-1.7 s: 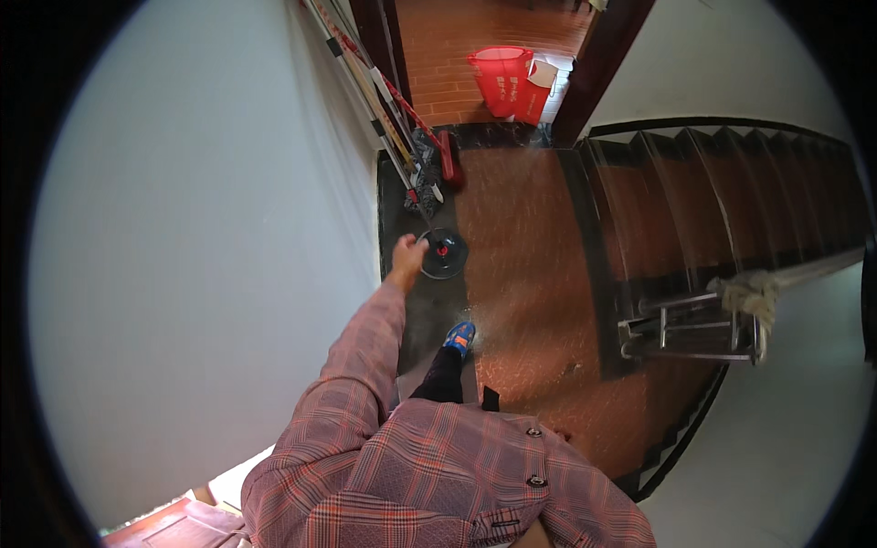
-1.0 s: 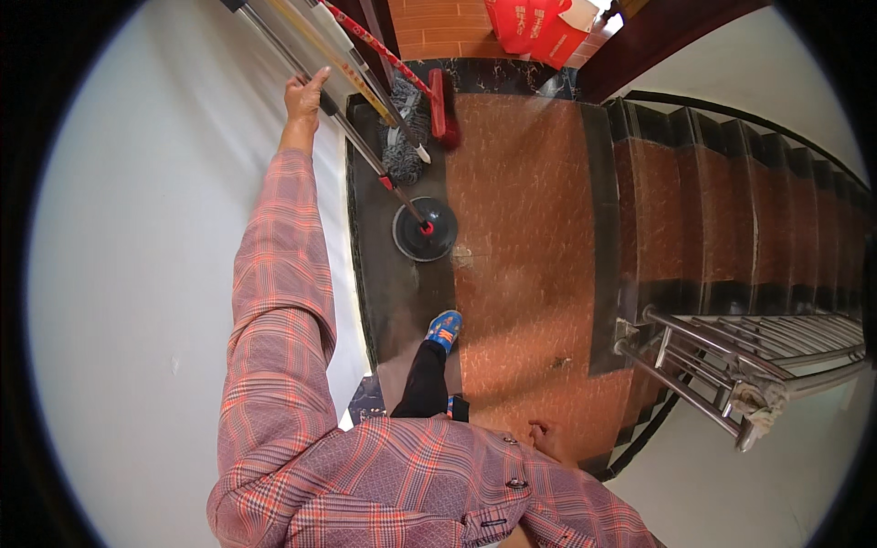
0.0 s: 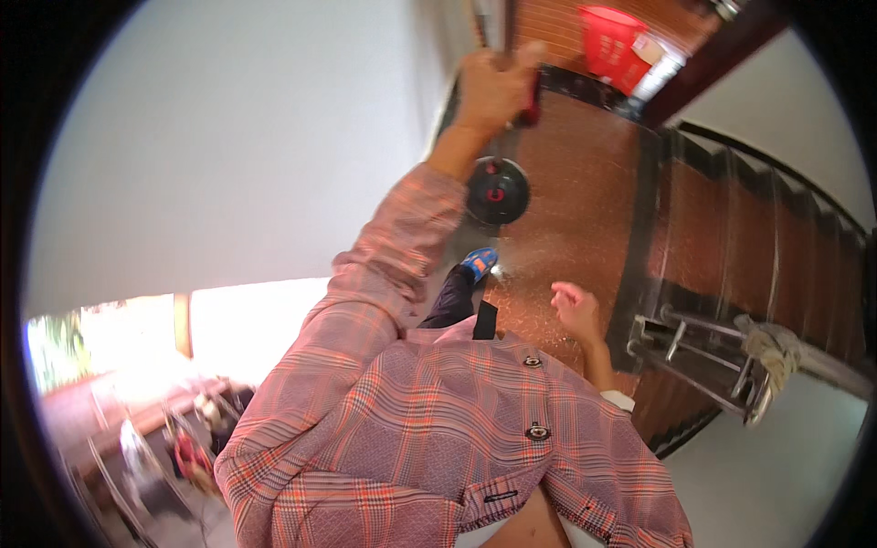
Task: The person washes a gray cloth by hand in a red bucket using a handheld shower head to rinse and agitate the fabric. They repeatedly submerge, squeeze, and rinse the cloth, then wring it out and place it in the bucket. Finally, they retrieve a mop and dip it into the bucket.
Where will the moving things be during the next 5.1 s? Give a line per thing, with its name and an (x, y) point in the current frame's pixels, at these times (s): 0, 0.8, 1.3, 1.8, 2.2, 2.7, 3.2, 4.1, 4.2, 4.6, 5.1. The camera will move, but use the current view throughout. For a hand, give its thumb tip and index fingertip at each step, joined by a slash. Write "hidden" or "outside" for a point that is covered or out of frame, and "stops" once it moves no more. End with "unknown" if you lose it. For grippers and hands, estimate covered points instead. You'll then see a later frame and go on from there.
spin mop with steel handle and round black head: (499, 141) (491, 221) (384, 301) (291, 285) (236, 254) (214, 207) (230, 148) (242, 42) (242, 34) (244, 3) outside
left hand: (546, 53)/(527, 93) (482, 306)/(461, 322) (311, 398)/(276, 367) (219, 385)/(213, 377) (207, 389)/(205, 382) (210, 412)/(209, 409) (154, 323)/(150, 320) (158, 243)/(152, 247) (161, 251)/(155, 255) (193, 179)/(194, 182) (224, 18)/(234, 17)
right hand: (561, 297)/(558, 287) (446, 303)/(447, 304) (343, 330)/(347, 332) (231, 340)/(239, 336) (193, 299)/(198, 296) (179, 241)/(180, 238) (189, 168)/(192, 164) (208, 50)/(212, 49) (206, 42)/(211, 41) (215, 0)/(222, 1) outside

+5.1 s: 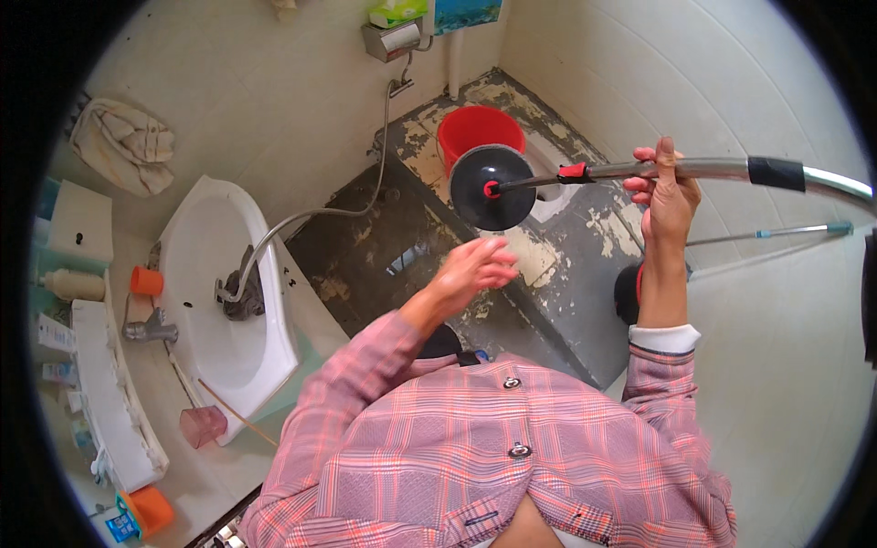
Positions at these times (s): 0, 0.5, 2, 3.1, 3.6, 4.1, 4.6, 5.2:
spin mop with steel handle and round black head: (623, 171) (579, 120) (543, 182) (569, 193) (551, 178) (549, 179) (552, 200) (581, 189)
left hand: (492, 243)/(505, 245) (532, 113)/(541, 121) (521, 179)/(520, 183) (544, 176)/(543, 180) (531, 179)/(528, 182) (526, 181)/(525, 182) (531, 187)/(530, 189) (558, 161)/(555, 165)
right hand: (669, 141)/(649, 150) (609, 97)/(599, 107) (613, 197)/(613, 183) (658, 250)/(649, 224) (623, 182)/(614, 173) (623, 185)/(610, 171) (633, 256)/(624, 233) (669, 279)/(663, 251)

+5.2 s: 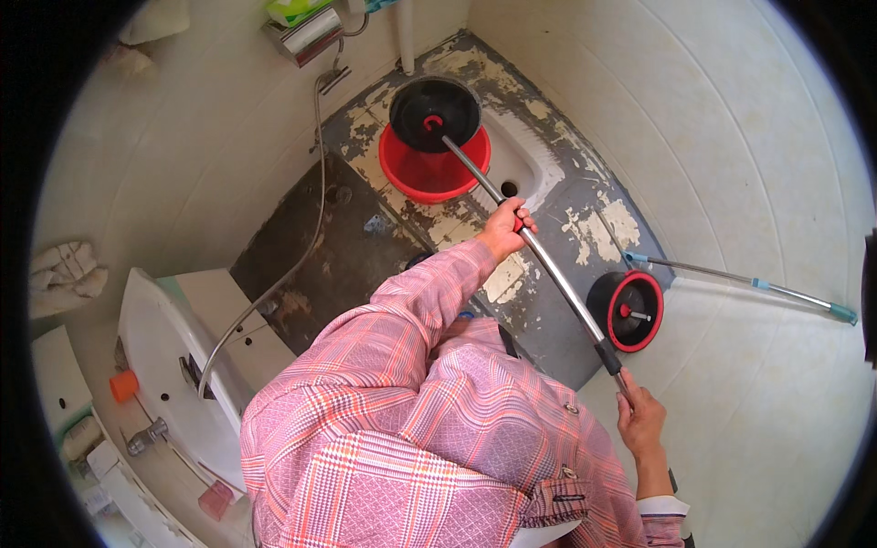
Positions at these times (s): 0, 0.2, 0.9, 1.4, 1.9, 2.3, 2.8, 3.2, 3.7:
spin mop with steel handle and round black head: (547, 262) (544, 257) (517, 218) (520, 209) (513, 218) (521, 222) (510, 242) (532, 253) (566, 256)
left hand: (524, 200)/(519, 207) (524, 203)/(520, 210) (496, 197)/(492, 199) (499, 194)/(495, 198) (490, 200)/(488, 202) (499, 201)/(496, 203) (488, 213)/(484, 216) (511, 209)/(506, 214) (544, 205)/(538, 211)
right hand: (624, 398)/(627, 371) (630, 396)/(631, 367) (606, 274)/(595, 249) (624, 254)/(608, 225) (610, 277)/(597, 250) (631, 297)/(616, 265) (589, 325)/(582, 292) (625, 380)/(624, 347) (666, 404)/(671, 374)

